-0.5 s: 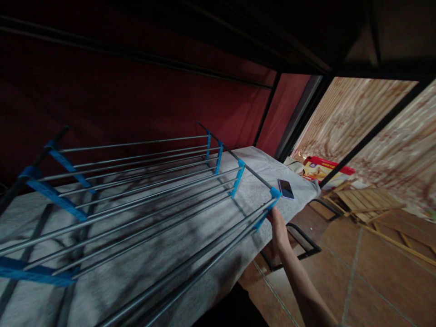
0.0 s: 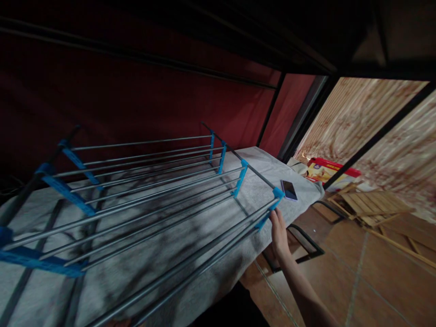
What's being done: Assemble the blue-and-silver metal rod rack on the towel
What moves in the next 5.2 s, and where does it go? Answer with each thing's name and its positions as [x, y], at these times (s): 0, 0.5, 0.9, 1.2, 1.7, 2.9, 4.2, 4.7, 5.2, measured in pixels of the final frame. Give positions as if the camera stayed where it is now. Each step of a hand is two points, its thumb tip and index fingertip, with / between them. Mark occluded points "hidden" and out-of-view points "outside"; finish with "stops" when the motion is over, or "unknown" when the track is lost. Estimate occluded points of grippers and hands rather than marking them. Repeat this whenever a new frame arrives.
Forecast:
blue-and-silver rod rack: [163, 196] [167, 205] [169, 204] [149, 214] [150, 210] [141, 210] [153, 208] stops
silver metal rod: hidden [189, 263] [199, 259] [194, 263] [186, 270] [161, 280] [173, 288] [176, 285] [178, 281]
silver metal rod: hidden [163, 304] [187, 288] [182, 292] [173, 299] [181, 302] stops
right hand: [275, 214]/[274, 206] [228, 261]/[214, 253] [235, 255]/[218, 252] unknown

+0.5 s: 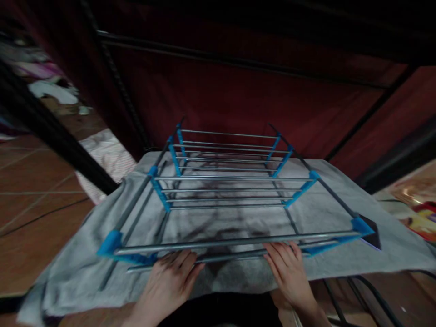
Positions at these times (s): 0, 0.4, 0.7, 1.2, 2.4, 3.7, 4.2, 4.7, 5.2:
blue-and-silver rod rack: [232, 186] [230, 187] [221, 188] [222, 185] [217, 183] [226, 184] stops
silver metal rod: [238, 241] [243, 243] [239, 244] [234, 245] [218, 241] [225, 252] stops
silver metal rod: [221, 258] [232, 259] [229, 259] [224, 260] [235, 265] stops
left hand: [199, 264]/[197, 263] [156, 286]/[162, 278] [106, 250]/[137, 253] [102, 247]/[135, 253] [93, 248]/[117, 257] [117, 241]/[143, 251] [122, 242]/[145, 251] [115, 242]/[143, 251] [113, 241]/[144, 251]

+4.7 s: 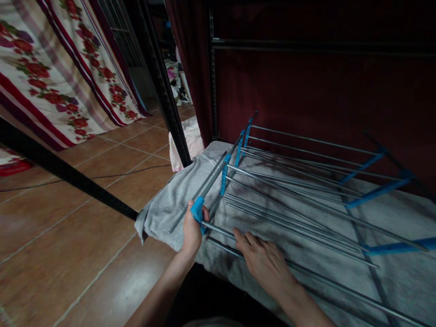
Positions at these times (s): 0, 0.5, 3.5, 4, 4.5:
silver metal rod: [279, 260] [277, 259] hidden [283, 262] [287, 265]
right hand: [246, 249]/[234, 233] [239, 246]/[232, 232] outside outside outside

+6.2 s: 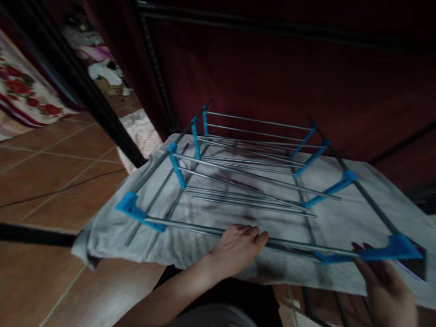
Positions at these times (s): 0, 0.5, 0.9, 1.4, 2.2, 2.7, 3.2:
blue-and-silver rod rack: [249, 177] [241, 170] [242, 167] [242, 168] [244, 168] [245, 171] [244, 177]
left hand: [255, 245]/[266, 240] [252, 235]/[263, 232] [251, 233]/[264, 230] [252, 234]/[265, 231] [251, 234]/[260, 229] [254, 235]/[264, 230] [177, 248]/[181, 244]
right hand: [353, 257]/[355, 250] [353, 253]/[350, 243] [352, 252]/[350, 242] [353, 252]/[350, 242] [348, 250]/[347, 242] [348, 252]/[346, 242] [266, 261]/[262, 248]

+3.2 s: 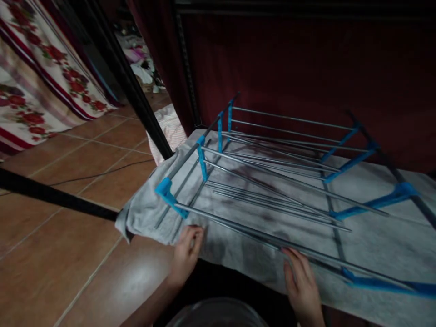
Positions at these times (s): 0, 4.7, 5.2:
right hand: [289, 268]/[284, 254] outside [391, 175]/[387, 184]

